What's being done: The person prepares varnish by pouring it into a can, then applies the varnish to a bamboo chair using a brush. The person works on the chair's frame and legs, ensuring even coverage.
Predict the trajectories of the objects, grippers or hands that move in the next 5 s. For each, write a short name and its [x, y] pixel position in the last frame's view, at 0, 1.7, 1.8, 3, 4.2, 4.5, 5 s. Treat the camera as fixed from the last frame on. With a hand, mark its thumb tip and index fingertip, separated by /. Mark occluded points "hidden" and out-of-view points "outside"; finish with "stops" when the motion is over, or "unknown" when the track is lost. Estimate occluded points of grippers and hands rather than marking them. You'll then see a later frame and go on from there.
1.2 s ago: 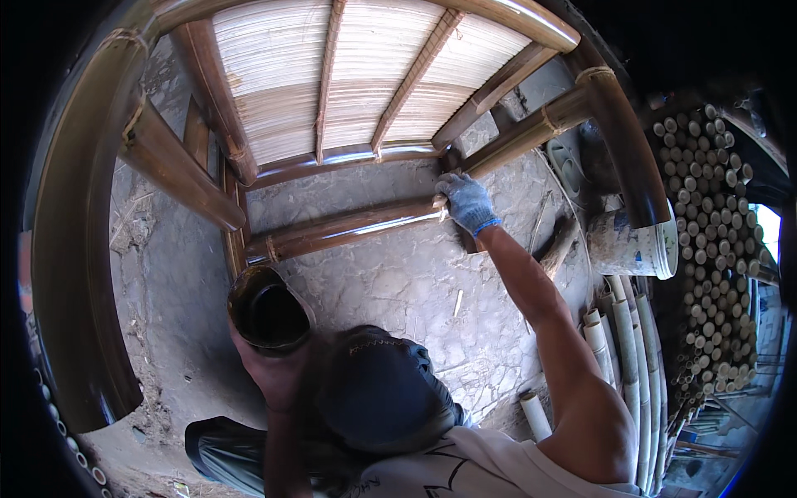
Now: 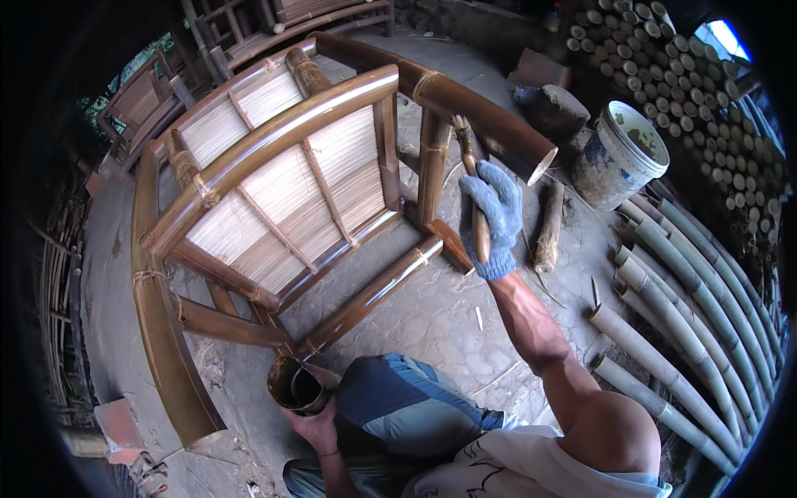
metal varnish can: [298, 385] hidden [46, 332] [99, 226] [113, 176] [138, 121] [140, 105]
wooden-handled paintbrush: [472, 181] [198, 57] [176, 75] [320, 29] [346, 34] [419, 59] [507, 81]
right hand: [467, 195]/[472, 180] [205, 48]/[208, 47] [188, 62]/[191, 60] [324, 26]/[327, 28] [356, 24]/[356, 28] [428, 47]/[428, 55] [498, 84]/[506, 99]

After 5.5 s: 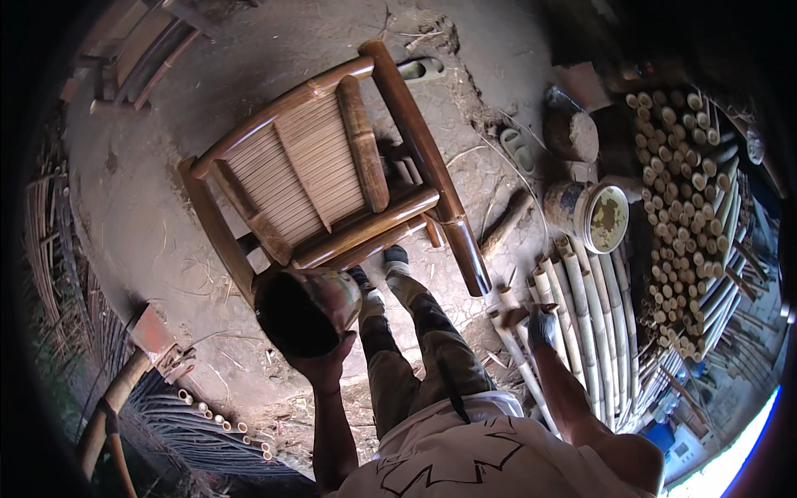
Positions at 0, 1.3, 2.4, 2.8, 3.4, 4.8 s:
bamboo chair: [318, 184] [318, 184] [342, 250] [368, 311] [385, 306] [329, 285]
metal varnish can: [306, 310] [443, 279] [553, 372] [577, 370] [558, 406] [508, 445]
left hand: [346, 337]/[286, 308] [342, 217]/[306, 149] [244, 167]/[237, 191] [316, 281]/[304, 280] [381, 328]/[368, 271] [262, 340]/[274, 312]
right hand: [533, 300]/[529, 303] [472, 283]/[482, 270] [569, 370]/[572, 366] [597, 374]/[598, 369] [575, 416]/[576, 410] [523, 455]/[526, 446]

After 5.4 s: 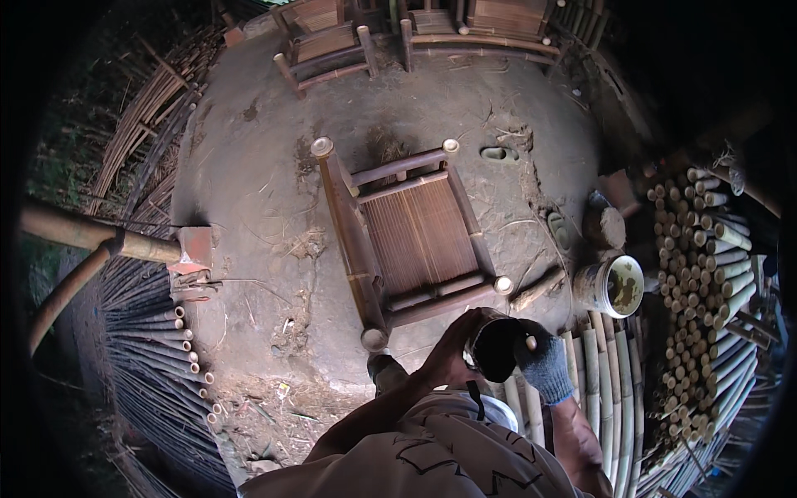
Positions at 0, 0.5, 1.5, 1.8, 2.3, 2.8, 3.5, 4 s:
metal varnish can: [497, 347] [498, 333] [539, 271] [582, 264] [591, 262] [479, 313] [314, 366] [301, 355]
wooden-handled paintbrush: [529, 342] [545, 315] [632, 222] [621, 233] [624, 231] [512, 246] [368, 243] [379, 274]
left hand: [486, 378]/[476, 312] [508, 366]/[471, 303] [565, 302]/[494, 253] [605, 294]/[547, 252] [611, 285]/[564, 246] [519, 322]/[443, 301] [340, 362]/[305, 382] [314, 352]/[290, 372]
right hand: [518, 344]/[522, 324] [528, 319]/[527, 297] [648, 211]/[642, 189] [612, 261]/[605, 233] [615, 250]/[608, 229] [540, 234]/[518, 224] [369, 236]/[362, 234] [381, 278]/[368, 273]

